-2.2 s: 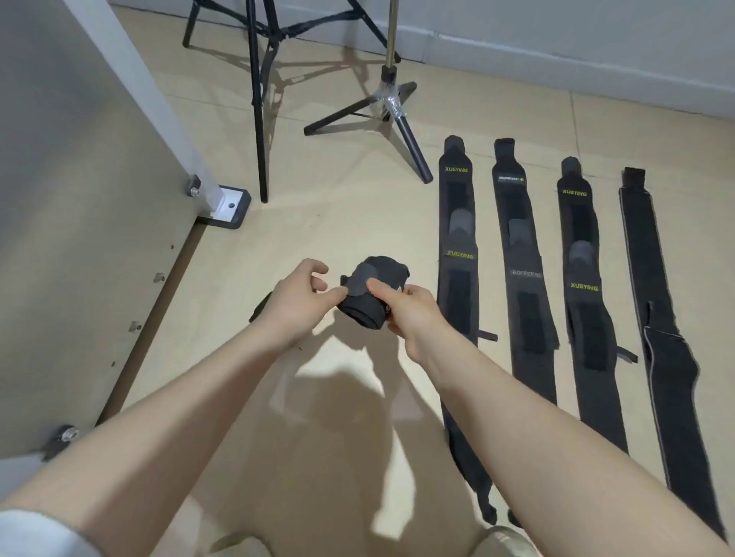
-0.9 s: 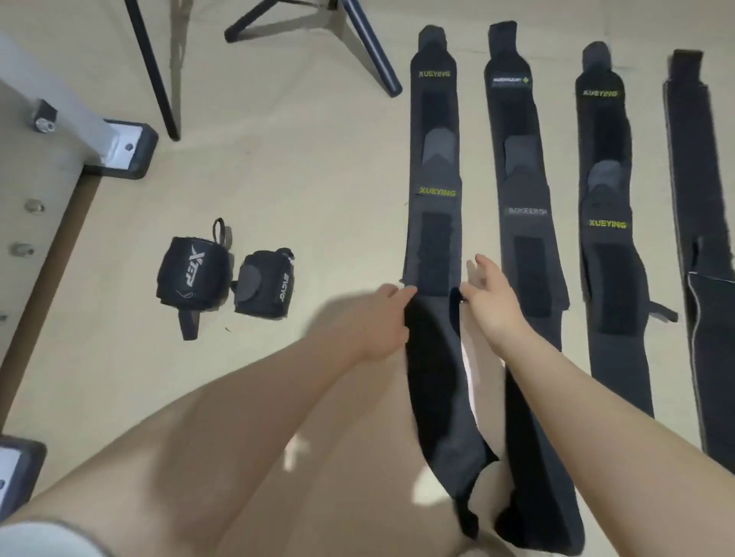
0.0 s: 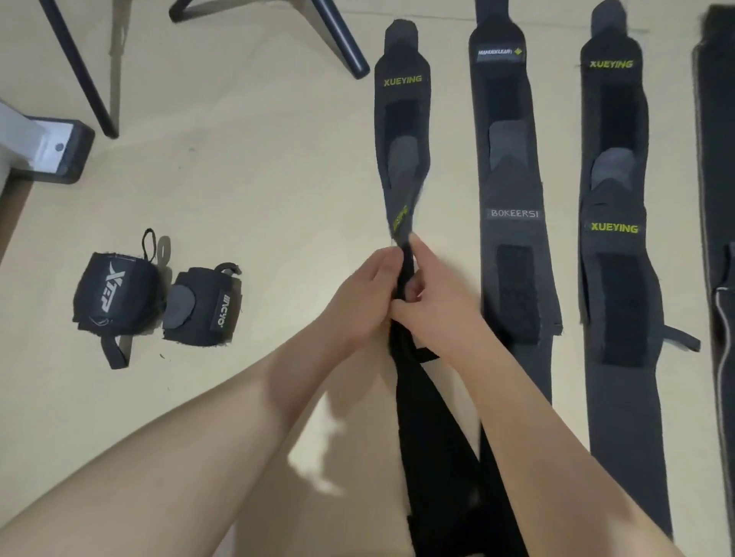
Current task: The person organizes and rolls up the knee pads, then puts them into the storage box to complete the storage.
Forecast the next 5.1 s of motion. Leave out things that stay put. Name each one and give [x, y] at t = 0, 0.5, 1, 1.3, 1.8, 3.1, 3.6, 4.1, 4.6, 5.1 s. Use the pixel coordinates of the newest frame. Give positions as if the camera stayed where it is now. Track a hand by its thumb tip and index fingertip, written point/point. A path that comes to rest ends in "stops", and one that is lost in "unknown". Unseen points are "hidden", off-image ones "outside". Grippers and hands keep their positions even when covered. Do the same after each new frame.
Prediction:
black XUEYING knee wrap with yellow lettering: [404, 281] [341, 312] [341, 275] [345, 288] [343, 311] [343, 321] [344, 331] stops
left hand: [396, 246]/[418, 261] [309, 329]/[302, 300] [332, 374]/[338, 314] [316, 368]/[338, 341] [329, 508]/[309, 487] [314, 487]/[317, 476] [297, 524]/[306, 514] [296, 521]/[298, 521] [300, 494]/[305, 499] [302, 511]/[308, 496]
right hand: [393, 298]/[407, 225] [328, 350]/[317, 295] [362, 316]/[350, 294] [357, 421]/[363, 378] [338, 479]/[350, 462] [353, 480]/[352, 482] outside/[348, 548] [329, 523]/[335, 514] [349, 552]/[362, 541] [365, 525]/[354, 527]

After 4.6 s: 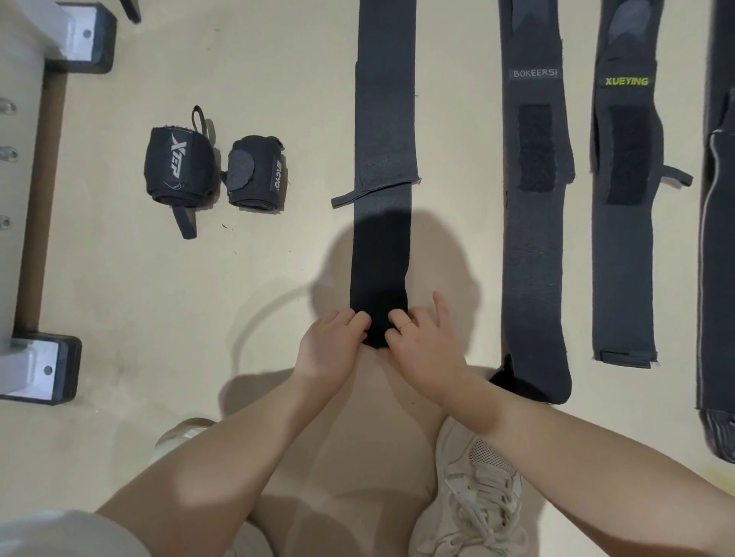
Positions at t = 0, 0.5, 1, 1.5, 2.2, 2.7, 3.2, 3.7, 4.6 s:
black XUEYING knee wrap with yellow lettering: [384, 184] [383, 184] [384, 184] [383, 183] [384, 182] [385, 179] [386, 175] [390, 181] [399, 188]
left hand: [358, 324]/[361, 330] [360, 337]/[362, 331] [351, 320]/[354, 313] [360, 321]/[358, 305] [356, 307]/[362, 298] [353, 313]/[354, 309] [354, 300]/[351, 305] [357, 303]/[359, 287] [378, 325]/[372, 316]
right hand: [399, 366]/[409, 354] [411, 343]/[403, 344] [399, 344]/[411, 335] [390, 308]/[411, 292] [399, 317]/[409, 318] [395, 293]/[402, 291] [386, 285]/[397, 281] [393, 292]/[409, 297] [412, 290]/[417, 285]

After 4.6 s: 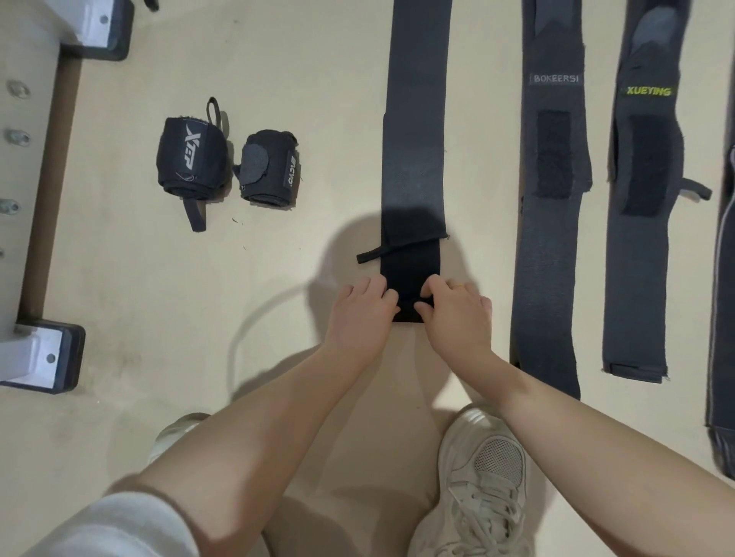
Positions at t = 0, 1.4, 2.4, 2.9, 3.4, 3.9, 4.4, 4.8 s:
black XUEYING knee wrap with yellow lettering: [413, 189] [415, 176] [414, 163] [410, 170] [410, 164] [419, 191] [422, 177] [423, 177]
left hand: [386, 327]/[380, 317] [385, 281]/[379, 277] [390, 242]/[389, 224] [388, 253]/[387, 247] [394, 250]/[390, 235] [379, 266]/[382, 256] [386, 248]/[382, 232] [377, 220]/[373, 223]
right hand: [422, 293]/[427, 288] [428, 301]/[433, 290] [430, 282]/[431, 266] [417, 258]/[415, 245] [411, 258]/[424, 257] [405, 282]/[409, 266] [411, 263]/[422, 261] [428, 251]/[418, 234]

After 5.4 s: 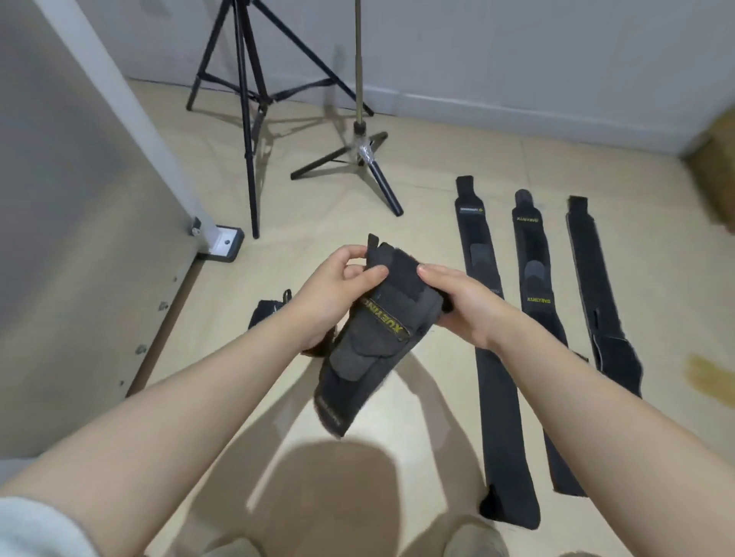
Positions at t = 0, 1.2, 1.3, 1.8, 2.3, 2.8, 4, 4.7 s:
black XUEYING knee wrap with yellow lettering: [381, 322] [386, 302] [388, 296] [371, 299] [367, 261] [347, 252] [335, 222] [333, 218]
left hand: [383, 268]/[381, 251] [368, 243]/[360, 256] [364, 231]/[354, 244] [366, 265]/[355, 221] [352, 240]/[338, 229] [333, 228]/[326, 220] [309, 215]/[295, 202] [315, 213]/[296, 196]
right hand: [410, 269]/[395, 275] [387, 283]/[398, 247] [394, 267]/[400, 251] [403, 246]/[384, 250] [415, 231]/[417, 222] [368, 253]/[381, 248] [383, 250]/[392, 250] [391, 239]/[387, 240]

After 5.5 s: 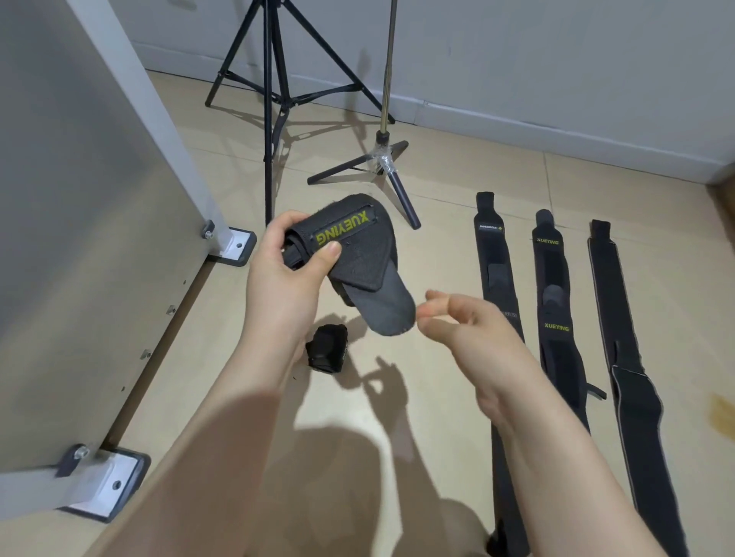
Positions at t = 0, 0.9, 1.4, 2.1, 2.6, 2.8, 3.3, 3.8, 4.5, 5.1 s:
black XUEYING knee wrap with yellow lettering: [350, 253] [417, 276] [406, 297] [412, 311] [426, 293] [411, 323] [423, 302] [419, 312] [424, 299] [424, 292]
left hand: [340, 238]/[320, 213] [391, 294]/[397, 246] [390, 283]/[405, 233] [428, 291]/[403, 255] [409, 287]/[380, 254] [398, 281]/[392, 256] [396, 275]/[343, 225] [400, 297]/[382, 265] [396, 300]/[385, 260] [415, 305]/[419, 301]
right hand: [413, 314]/[411, 309] [422, 279]/[444, 228] [410, 296]/[444, 233] [445, 273]/[437, 254] [452, 264]/[430, 275] [445, 259]/[417, 292] [447, 271]/[442, 264] [443, 264]/[418, 282] [454, 268]/[442, 286] [446, 266]/[425, 272]

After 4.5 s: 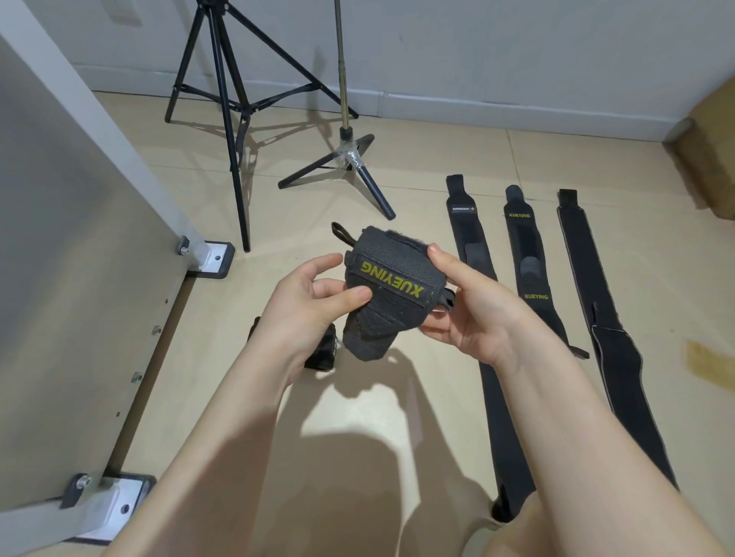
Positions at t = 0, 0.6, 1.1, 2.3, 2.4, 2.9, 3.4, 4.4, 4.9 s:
black XUEYING knee wrap with yellow lettering: [394, 285] [392, 278] [395, 295] [364, 386] [361, 385] [366, 414] [374, 425] [374, 440] [375, 431]
left hand: [367, 289]/[353, 252] [386, 292]/[390, 287] [378, 274]/[368, 281] [350, 365]/[353, 378] [348, 367]/[351, 376] [355, 399]/[372, 410] [375, 398]/[374, 403] [361, 437]/[373, 425] [376, 440]/[376, 404]
right hand: [417, 251]/[409, 270] [406, 250]/[390, 259] [380, 316]/[401, 273] [404, 401]/[405, 399] [401, 406]/[401, 404] [389, 413]/[386, 409] [384, 429]/[381, 427] [384, 427]/[379, 423] [380, 433]/[386, 427]

